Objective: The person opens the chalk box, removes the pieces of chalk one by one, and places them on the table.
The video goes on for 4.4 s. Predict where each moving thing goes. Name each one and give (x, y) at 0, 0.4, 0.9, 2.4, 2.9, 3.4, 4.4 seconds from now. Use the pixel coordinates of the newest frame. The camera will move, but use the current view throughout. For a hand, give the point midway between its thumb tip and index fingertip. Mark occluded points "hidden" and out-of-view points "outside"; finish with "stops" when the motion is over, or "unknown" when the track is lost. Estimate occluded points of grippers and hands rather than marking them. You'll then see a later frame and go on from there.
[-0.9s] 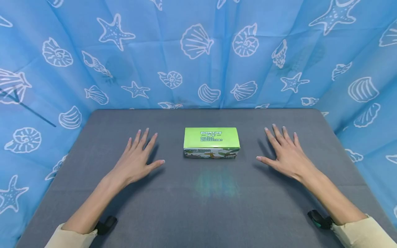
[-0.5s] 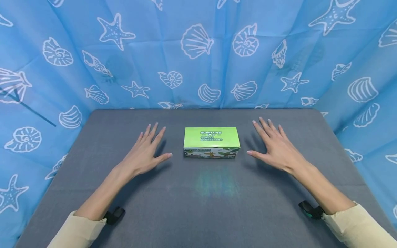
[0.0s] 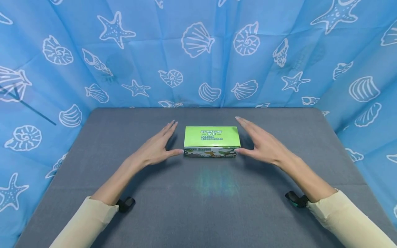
left hand: (184, 136) (192, 136) stops
right hand: (240, 134) (230, 133) (228, 136) (231, 131) (241, 132) (248, 123) (240, 129)

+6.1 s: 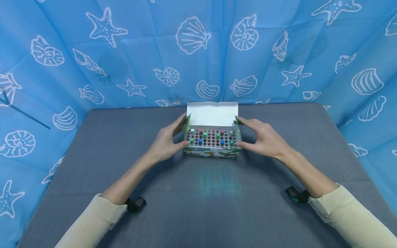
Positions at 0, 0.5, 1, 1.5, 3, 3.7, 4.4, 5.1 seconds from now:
left hand: (192, 128) (185, 122) (182, 125) (181, 131) (194, 135) stops
right hand: (241, 131) (247, 126) (251, 127) (257, 132) (245, 132) (234, 133) (233, 129) (235, 120)

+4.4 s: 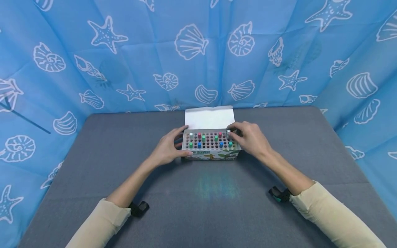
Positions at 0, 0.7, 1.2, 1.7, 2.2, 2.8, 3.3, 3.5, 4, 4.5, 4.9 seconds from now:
white chalk stick: (229, 133) (229, 129) (227, 131) (223, 140) (214, 153) (203, 170) (199, 181) (200, 183) stops
right hand: (232, 132) (233, 123) (232, 122) (228, 129) (218, 144) (206, 159) (202, 170) (202, 171) (203, 173) stops

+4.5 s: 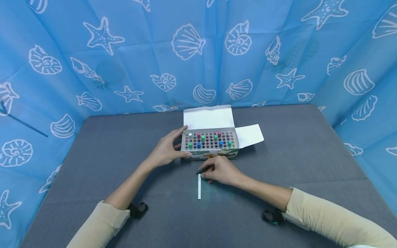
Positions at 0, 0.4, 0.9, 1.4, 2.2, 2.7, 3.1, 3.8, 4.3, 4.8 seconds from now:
right hand: (204, 174) (205, 172) (216, 160) (227, 147) (234, 140) (232, 144) (231, 144) (231, 138) (232, 135) (234, 128)

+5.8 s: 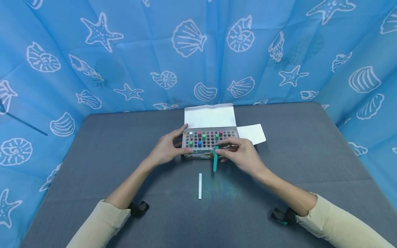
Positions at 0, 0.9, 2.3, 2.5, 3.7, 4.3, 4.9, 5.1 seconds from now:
green chalk stick: (215, 159) (207, 179) (204, 185) stops
right hand: (220, 149) (211, 169) (215, 168) (216, 165) (228, 131) (228, 130) (224, 134) (224, 134)

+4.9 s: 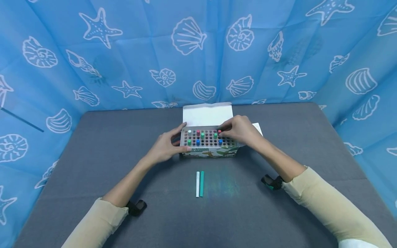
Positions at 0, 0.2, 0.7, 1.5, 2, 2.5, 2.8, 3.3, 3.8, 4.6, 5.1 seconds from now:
red chalk stick: (220, 132) (220, 131) (220, 130) (221, 127) (222, 131) (223, 143) (220, 152) (215, 167) (210, 177) (205, 184) (205, 184)
right hand: (222, 133) (222, 133) (223, 128) (227, 119) (229, 121) (229, 133) (227, 141) (220, 155) (215, 164) (215, 170) (215, 165)

